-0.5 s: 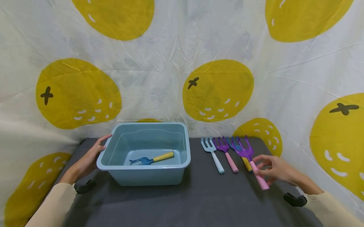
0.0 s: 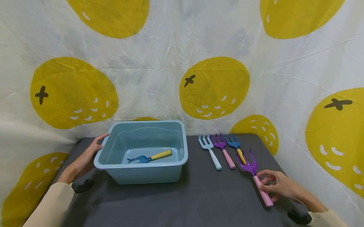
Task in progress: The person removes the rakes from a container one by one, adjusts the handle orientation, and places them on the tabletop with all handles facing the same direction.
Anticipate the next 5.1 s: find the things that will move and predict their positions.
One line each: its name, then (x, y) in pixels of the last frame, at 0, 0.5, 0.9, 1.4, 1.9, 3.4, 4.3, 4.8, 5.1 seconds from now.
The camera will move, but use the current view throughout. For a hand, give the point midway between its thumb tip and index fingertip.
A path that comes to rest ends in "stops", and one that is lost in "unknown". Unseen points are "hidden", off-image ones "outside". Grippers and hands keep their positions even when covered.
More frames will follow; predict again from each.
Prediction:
purple rake with pink handle: (255, 178) (258, 188) (260, 191) stops
right hand: (262, 183) (265, 194) (268, 198) (267, 198) (266, 183) (170, 122) (149, 151) (155, 159) (157, 160)

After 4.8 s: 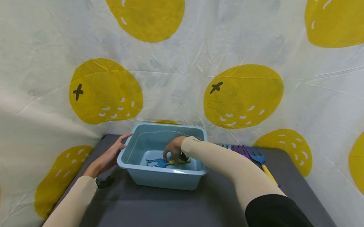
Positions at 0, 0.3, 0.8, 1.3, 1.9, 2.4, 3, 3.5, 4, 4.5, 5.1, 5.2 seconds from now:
blue rake with yellow handle: (169, 163) (169, 164) (169, 163) (168, 150) (183, 128) (210, 128) (242, 146) (259, 169) (264, 190) (265, 203) (269, 210) (269, 210)
right hand: (174, 163) (177, 165) (177, 163) (176, 152) (190, 132) (218, 132) (250, 152) (266, 175) (270, 197) (273, 212) (276, 220) (275, 220)

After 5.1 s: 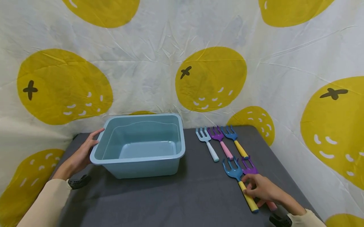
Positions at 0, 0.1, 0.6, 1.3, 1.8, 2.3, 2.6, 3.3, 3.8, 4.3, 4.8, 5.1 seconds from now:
right hand: (247, 190) (247, 190) (247, 189) (236, 158) (206, 129) (176, 121) (159, 126) (147, 154) (154, 161) (151, 161) (147, 165) (156, 159)

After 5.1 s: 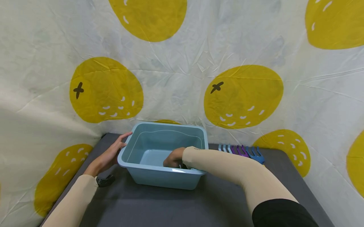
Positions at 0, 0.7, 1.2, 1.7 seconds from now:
light blue rake with white handle: hidden hidden (165, 159) (182, 141)
right hand: (177, 170) (174, 173) (174, 163) (190, 145)

